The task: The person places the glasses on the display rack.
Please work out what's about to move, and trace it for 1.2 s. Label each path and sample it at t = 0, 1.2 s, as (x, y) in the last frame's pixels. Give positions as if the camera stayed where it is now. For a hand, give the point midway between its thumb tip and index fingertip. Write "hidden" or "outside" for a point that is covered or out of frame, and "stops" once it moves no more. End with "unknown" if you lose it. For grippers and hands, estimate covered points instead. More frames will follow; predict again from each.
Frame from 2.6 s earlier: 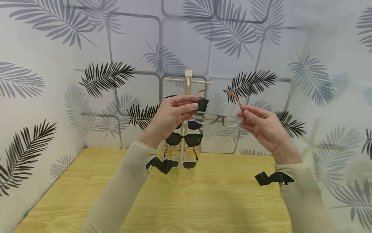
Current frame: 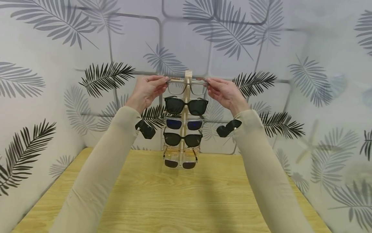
left hand: (171, 81) (162, 95)
right hand: (206, 83) (211, 98)

